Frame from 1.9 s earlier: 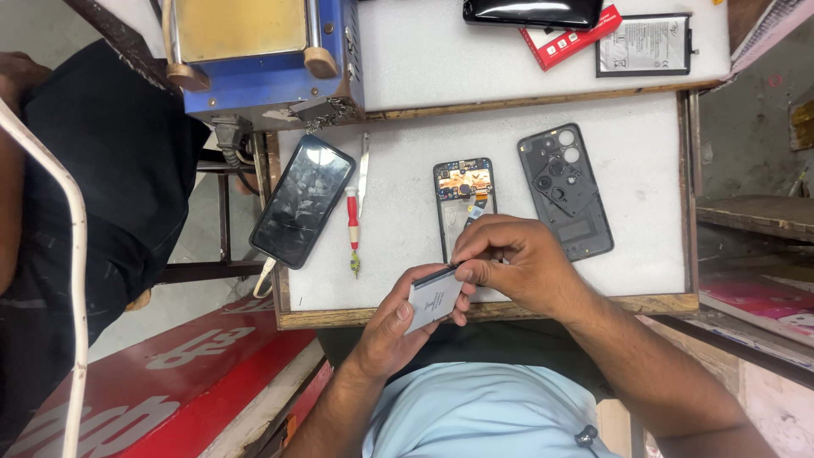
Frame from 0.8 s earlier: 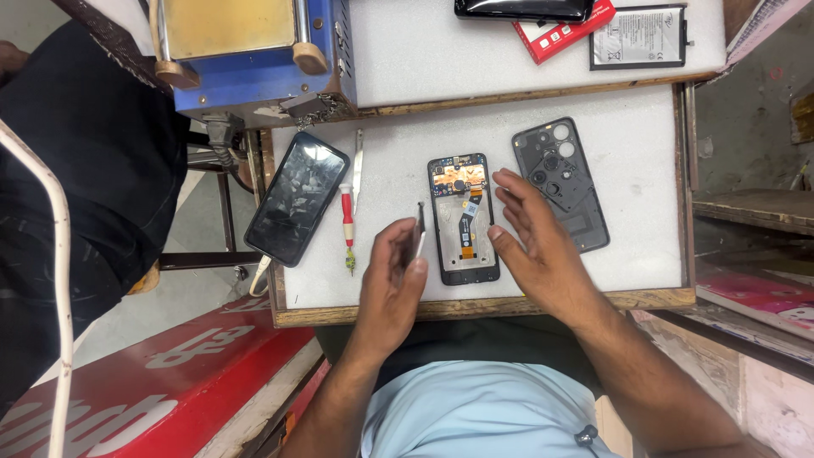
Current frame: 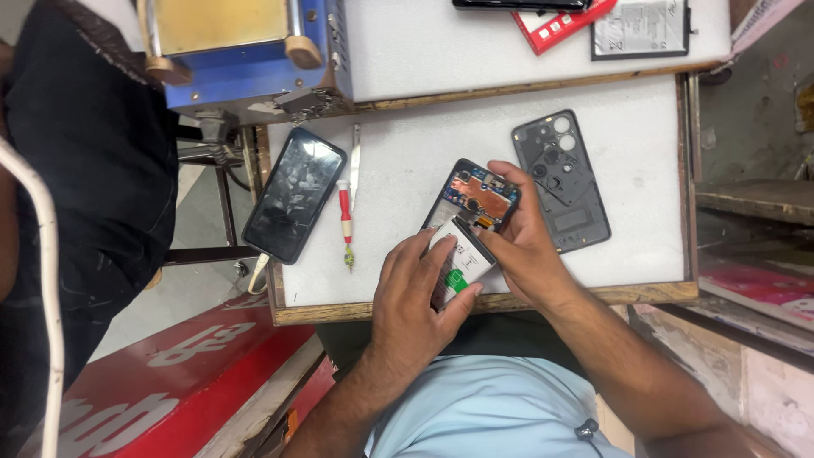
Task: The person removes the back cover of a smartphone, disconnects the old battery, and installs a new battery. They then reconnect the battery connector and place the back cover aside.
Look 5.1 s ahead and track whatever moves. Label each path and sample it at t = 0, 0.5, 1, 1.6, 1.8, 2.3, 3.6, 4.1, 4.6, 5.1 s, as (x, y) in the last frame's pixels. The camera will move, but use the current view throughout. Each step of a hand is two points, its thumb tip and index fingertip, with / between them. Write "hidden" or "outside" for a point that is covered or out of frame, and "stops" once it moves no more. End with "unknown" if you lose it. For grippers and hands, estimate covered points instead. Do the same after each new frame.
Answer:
white battery with green sticker: (458, 260) (443, 266) (442, 265) (441, 264) (444, 264) (448, 266) (415, 257) (444, 263) (449, 253) (440, 246)
opened smartphone with cracked screen: (463, 226) (470, 232) (477, 241) (469, 226) (469, 226) (469, 226) (469, 226) (464, 234) (471, 226) (472, 219)
left hand: (474, 291)/(446, 238) (461, 291)/(437, 245) (450, 280)/(435, 245) (423, 263)/(408, 236) (423, 259)/(413, 236) (431, 256)/(437, 246) (400, 238)/(381, 216) (442, 239)/(419, 227) (466, 284)/(454, 230) (454, 277)/(465, 231)
right hand: (475, 233)/(493, 168) (488, 211)/(484, 180) (498, 212)/(481, 178) (477, 240)/(462, 221) (465, 245)/(458, 228) (464, 249)/(458, 237) (487, 229)/(467, 209) (489, 233)/(474, 187) stops

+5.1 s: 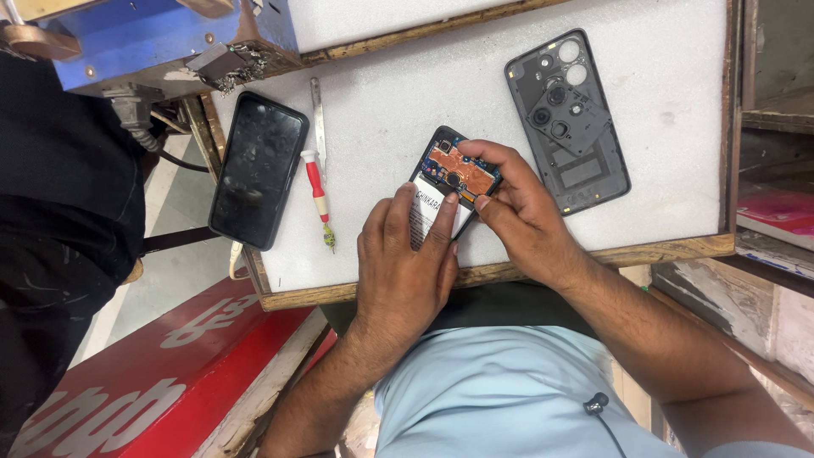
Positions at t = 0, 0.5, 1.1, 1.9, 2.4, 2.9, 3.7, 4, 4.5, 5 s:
white battery with green sticker: (430, 216) (429, 215) (431, 213) (434, 225) (442, 221) (454, 205) hidden hidden hidden hidden
opened smartphone with cracked screen: (443, 197) (447, 192) (450, 195) (447, 208) (449, 199) (455, 184) (393, 222) stops
left hand: (449, 249)/(455, 199) (448, 251)/(451, 195) (447, 244)/(455, 193) (407, 238)/(388, 202) (412, 238)/(412, 219) (478, 230)/(463, 165) (345, 224)/(434, 210) (348, 228)/(426, 223) stops
right hand: (483, 204)/(464, 149) (482, 206)/(463, 156) (486, 205)/(467, 155) (477, 205)/(482, 143) (461, 232)/(463, 181) (463, 230)/(466, 170) (444, 219)/(428, 221) (439, 235)/(424, 234) (450, 231)/(437, 225) (449, 231)/(440, 223)

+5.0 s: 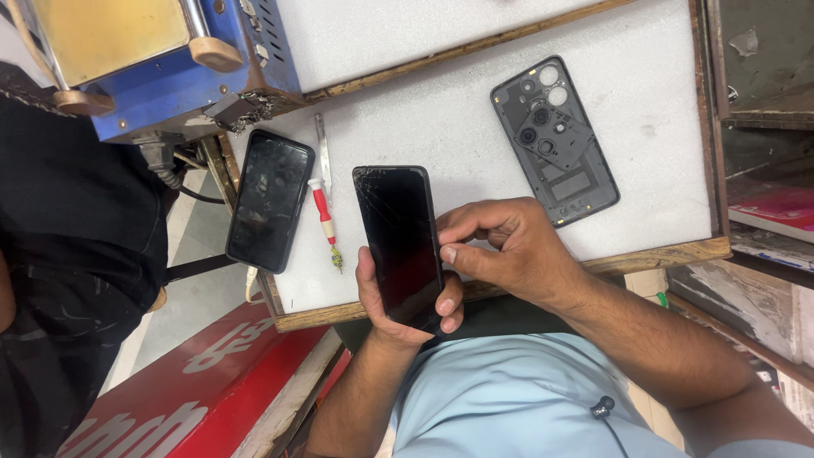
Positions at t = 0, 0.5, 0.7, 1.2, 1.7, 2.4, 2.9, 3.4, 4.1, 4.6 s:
opened smartphone with cracked screen: (398, 247) (411, 246) (420, 245) (419, 241) (416, 242) (417, 241) (418, 243) (419, 241) (404, 243) (416, 235)
left hand: (359, 251)/(430, 238) (363, 251)/(448, 233) (367, 253)/(455, 238) (366, 251)/(454, 232) (367, 253)/(450, 232) (368, 249)/(451, 234) (369, 251)/(452, 235) (370, 252)/(453, 236) (358, 260)/(438, 218) (371, 270)/(437, 209)
right hand: (450, 250)/(442, 243) (463, 241)/(450, 235) (467, 238)/(457, 240) (469, 231)/(457, 234) (466, 232)/(456, 236) (467, 232)/(453, 235) (466, 233)/(454, 238) (468, 232)/(456, 234) outside outside

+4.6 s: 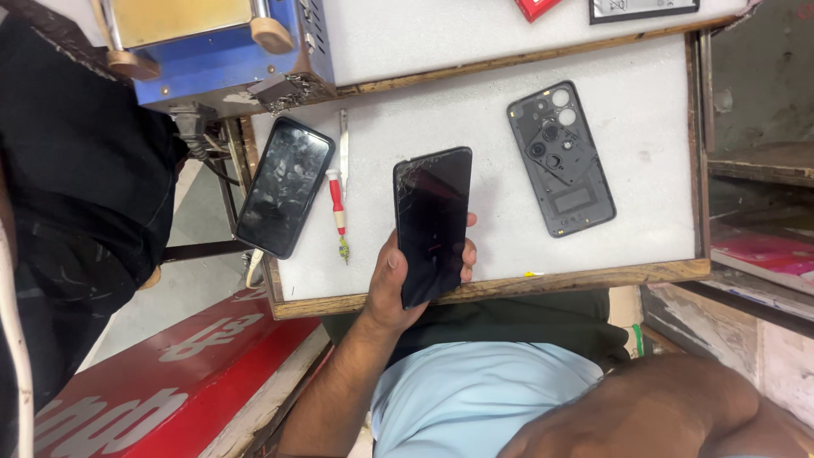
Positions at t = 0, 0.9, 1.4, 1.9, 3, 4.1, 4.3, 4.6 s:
opened smartphone with cracked screen: (432, 226) (451, 191) (451, 201) stops
left hand: (388, 255)/(450, 207) (467, 230)/(449, 185) (468, 186)/(470, 175) (460, 182)/(470, 169) (444, 206)/(458, 178) (438, 216)/(457, 178) stops
right hand: outside (494, 215)/(487, 183) (497, 215)/(489, 185) (494, 215)/(489, 188) (491, 218)/(485, 189) (482, 226)/(473, 192) stops

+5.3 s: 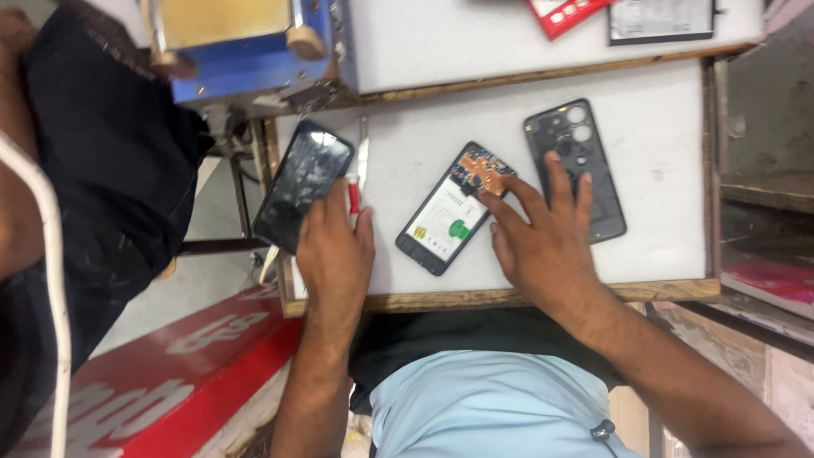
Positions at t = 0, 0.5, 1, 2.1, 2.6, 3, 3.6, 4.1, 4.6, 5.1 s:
white battery with green sticker: (446, 220) (446, 220) (451, 222) (423, 222) stops
opened smartphone with cracked screen: (455, 209) (455, 209) (456, 209) (425, 208) stops
red and white screwdriver: (354, 201) (387, 239) (394, 253) (407, 286) (413, 274) (405, 275) (403, 288) (380, 438) (396, 381) (419, 303)
white USB cable: hidden hidden hidden hidden outside outside outside outside (538, 364) (473, 242)
left hand: (362, 208)/(335, 177) (390, 250)/(383, 224) (404, 258)/(400, 234) (364, 407)/(360, 391) outside outside outside outside (286, 394)/(295, 388) (188, 375)/(187, 358)
right hand: (497, 230)/(485, 196) (442, 284)/(458, 245) (442, 283)/(449, 247) (415, 284)/(420, 284) (414, 269)/(425, 272) (409, 271)/(415, 274) (407, 284)/(411, 281) (386, 451)/(378, 423) (619, 375)/(629, 373) (648, 300)/(658, 293)

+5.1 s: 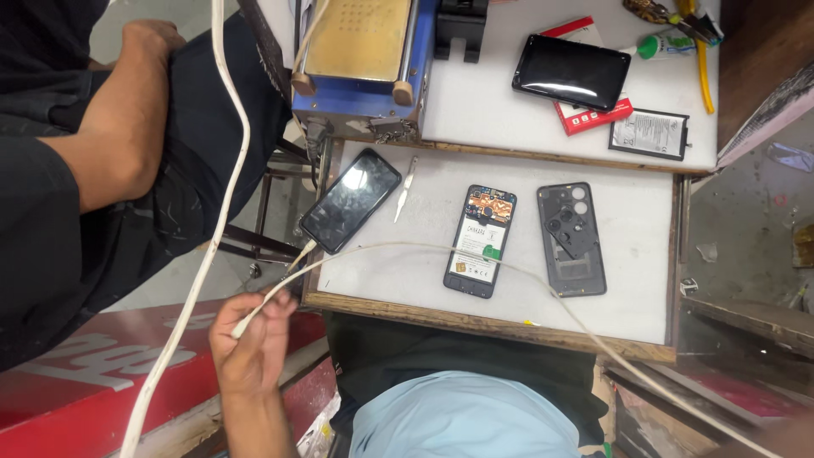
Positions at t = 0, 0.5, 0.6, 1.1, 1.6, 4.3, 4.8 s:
red and white screwdriver: (522, 224) (553, 150) (503, 152) (456, 53) (473, 76) stops
white USB cable: (509, 265) (575, 277) (544, 246) (462, 282) (457, 223) (426, 219) hidden
left hand: (255, 316)/(257, 302) (436, 114)/(440, 100) (458, 110)/(467, 92) (363, 70)/(365, 66) outside outside unknown
right hand: (655, 330)/(663, 326) (507, 155)/(517, 150) (470, 147)/(489, 136) (456, 72)/(440, 34) outside unknown

